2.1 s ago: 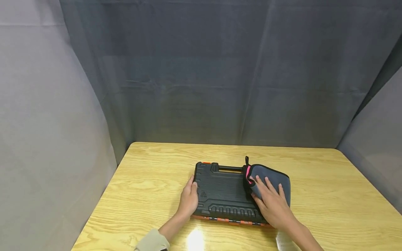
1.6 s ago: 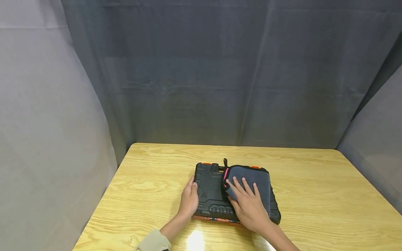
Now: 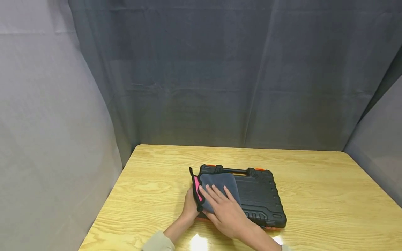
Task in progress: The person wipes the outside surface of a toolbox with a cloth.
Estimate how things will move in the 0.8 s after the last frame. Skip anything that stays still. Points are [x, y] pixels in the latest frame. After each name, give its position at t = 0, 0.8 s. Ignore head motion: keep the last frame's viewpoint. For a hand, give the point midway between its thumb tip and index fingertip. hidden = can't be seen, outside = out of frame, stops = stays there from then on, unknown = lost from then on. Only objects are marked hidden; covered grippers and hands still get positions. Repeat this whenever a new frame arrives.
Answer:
gray cloth with black trim and pink lining: [217, 193] [253, 195]
right hand: [206, 197] [240, 201]

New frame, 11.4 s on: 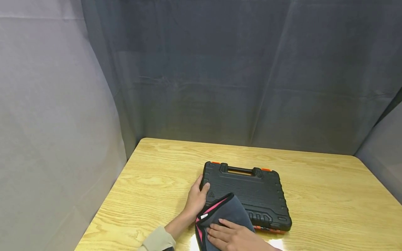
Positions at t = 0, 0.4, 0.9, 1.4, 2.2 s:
gray cloth with black trim and pink lining: [225, 223] [222, 226] [230, 226] [247, 228] [272, 229]
right hand: [216, 244] [214, 244] [223, 243] [240, 246] [262, 247]

